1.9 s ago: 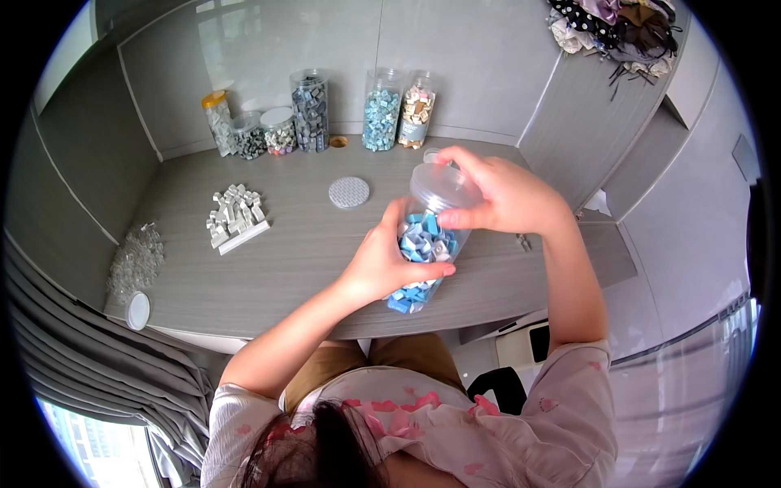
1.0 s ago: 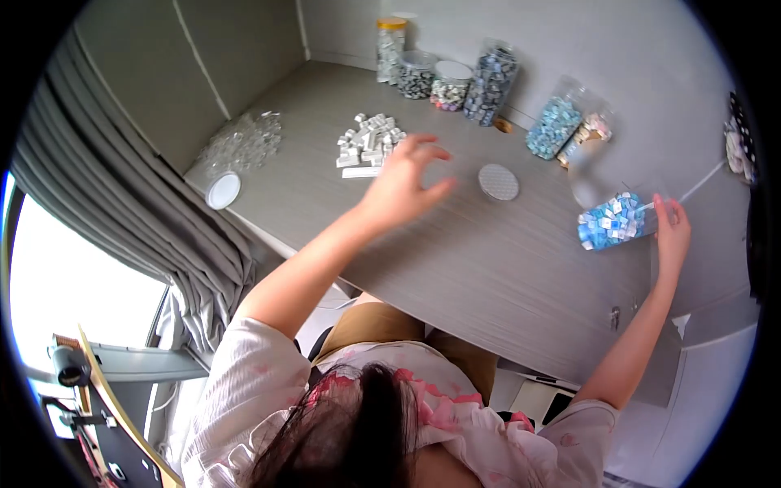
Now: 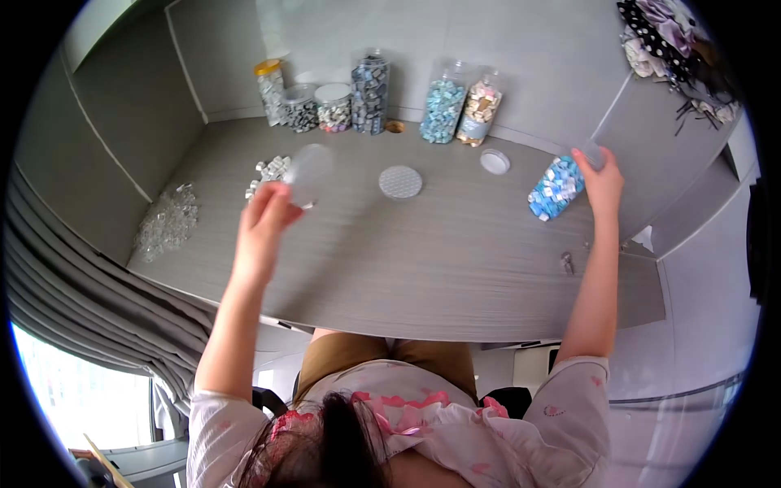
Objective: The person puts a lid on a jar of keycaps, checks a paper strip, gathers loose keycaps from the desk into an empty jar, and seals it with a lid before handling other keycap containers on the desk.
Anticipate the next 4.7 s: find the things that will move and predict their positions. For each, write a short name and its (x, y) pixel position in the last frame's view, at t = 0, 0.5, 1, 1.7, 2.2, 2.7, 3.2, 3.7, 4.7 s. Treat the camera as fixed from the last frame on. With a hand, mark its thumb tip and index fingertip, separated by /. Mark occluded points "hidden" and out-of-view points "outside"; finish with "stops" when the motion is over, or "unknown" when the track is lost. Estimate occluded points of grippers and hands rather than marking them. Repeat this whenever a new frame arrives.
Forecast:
clear jar of blue and white keycaps: (561, 183) (562, 162) stops
clear jar of teal keycaps: (445, 105) (445, 105) (446, 100) (470, 228) (432, 315) (414, 258) (432, 215) (450, 114) (450, 101)
tall clear jar of dark gray keycaps: (370, 94) (370, 94) (370, 94) (370, 94) (370, 94) (370, 94) (370, 94) (370, 94) (415, 148)
round clear lid with patterned liner: (309, 173) (472, 177) (500, 173) (512, 174) (472, 253) (451, 233) (445, 174) (462, 79) (459, 67)
round clear lid with patterned liner: (400, 182) (400, 182) (400, 182) (400, 182) (400, 182) (400, 182) (400, 182) (400, 182) (417, 94)
left hand: (283, 188)/(292, 192) (447, 159)/(453, 168) (467, 112)/(422, 86) (489, 252)/(476, 189) (430, 347)/(452, 264) (427, 304)/(400, 213) (457, 244)/(404, 172) (363, 131)/(341, 119) (426, 152)/(403, 118)
right hand: (576, 152)/(602, 152) (452, 197)/(473, 145) (518, 161)/(488, 158) (505, 203)/(487, 147) (462, 292)/(440, 211) (457, 275)/(466, 160) (425, 194)/(444, 140) (442, 82)/(466, 69) (403, 106)/(406, 82)

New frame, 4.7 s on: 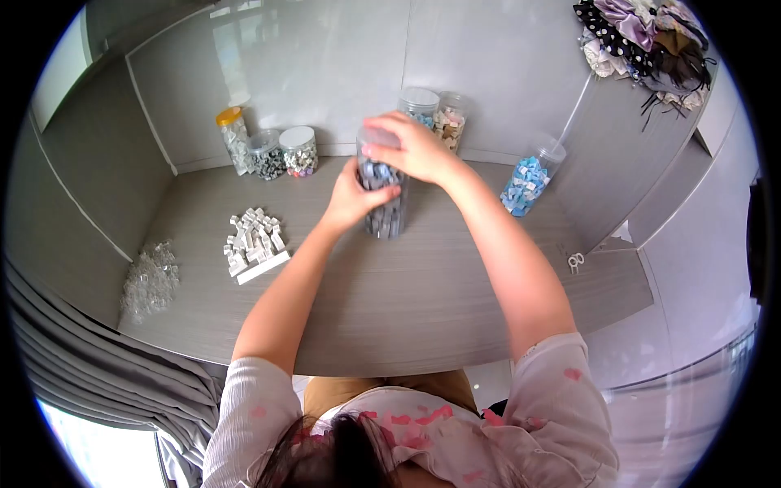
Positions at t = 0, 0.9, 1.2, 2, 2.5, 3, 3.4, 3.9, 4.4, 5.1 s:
clear jar of blue and white keycaps: (531, 178) (531, 178) (531, 178) (531, 178) (531, 178) (531, 178) (535, 167) (501, 148) (479, 139) (479, 139)
tall clear jar of dark gray keycaps: (383, 189) (388, 266) (394, 247) (363, 313) (384, 253) (315, 190) (341, 139) (344, 132) stops
labeled jar of cream keycaps: (449, 124) (449, 124) (449, 124) (449, 124) (449, 124) (449, 124) (449, 124) (449, 124) (449, 124) (450, 141)
round clear lid with patterned liner: (379, 137) (395, 220) (401, 183) (387, 231) (395, 191) (306, 146) (341, 104) (343, 95) stops
small clear lid with dark sticker: (464, 185) (464, 185) (464, 185) (464, 185) (464, 185) (464, 185) (464, 185) (464, 185) (462, 185) (458, 109)
left hand: (395, 193)/(368, 159) (386, 283)/(402, 221) (413, 244)/(395, 211) (304, 256)/(431, 283) (412, 256)/(375, 213) (338, 182)/(284, 169) (362, 133)/(321, 119) (375, 157)/(359, 123) (404, 180)/(412, 158) (426, 196)/(419, 164)
right hand: (367, 151)/(367, 125) (387, 253)/(359, 196) (387, 188)/(379, 170) (434, 258)/(348, 203) (381, 201)/(375, 172) (424, 177)/(431, 162) (519, 172)/(550, 162) (485, 154)/(522, 148) (453, 189)/(474, 177) (438, 122)/(458, 119)

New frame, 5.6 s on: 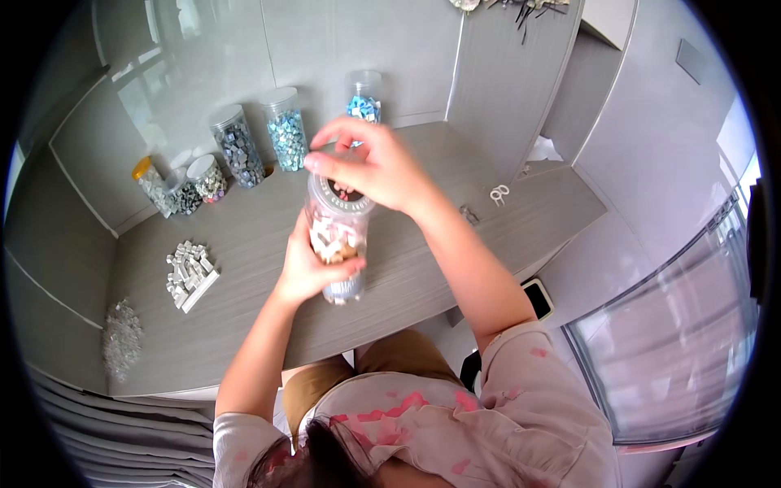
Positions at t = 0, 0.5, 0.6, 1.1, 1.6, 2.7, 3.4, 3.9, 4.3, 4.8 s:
labeled jar of cream keycaps: (338, 240) (324, 332) (315, 331) (312, 348) (303, 319) (325, 274) (334, 126) (328, 126) stops
small clear lid with dark sticker: (342, 188) (314, 264) (293, 282) (250, 307) (226, 283) (256, 233) (313, 96) (308, 90) (308, 90) hidden
left hand: (359, 264)/(330, 201) (248, 340)/(363, 282) (232, 323)/(353, 281) (253, 343)/(312, 297) (270, 352)/(285, 278) (323, 299)/(310, 235) (294, 250)/(289, 259) (283, 247)/(283, 230) (289, 251)/(291, 247) (284, 240)/(283, 240)
right hand: (310, 166)/(318, 157) (283, 218)/(261, 232) (285, 230)/(253, 234) (240, 292)/(232, 281) (306, 329)/(243, 229) (292, 256)/(267, 198) (318, 117)/(342, 85) (323, 210)/(329, 178) (311, 185)/(327, 158) (315, 184)/(322, 166)

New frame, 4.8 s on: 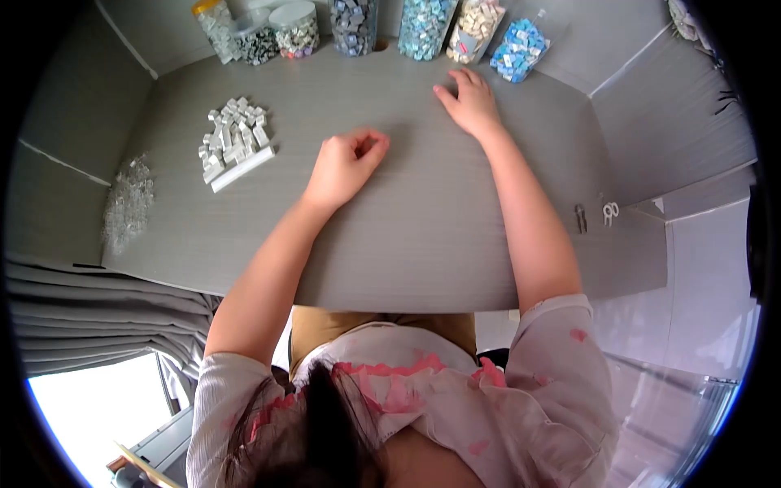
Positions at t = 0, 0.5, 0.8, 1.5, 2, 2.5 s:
left hand: (382, 145)/(378, 143) (388, 165)/(384, 157) (384, 287)/(378, 260) (400, 387)/(400, 384) (403, 395)/(402, 390) (405, 397)/(402, 393)
right hand: (437, 88)/(452, 71) (444, 229)/(451, 206) (485, 291)/(497, 271) (431, 395)/(427, 385) (416, 402)/(411, 397) (418, 398)/(414, 393)

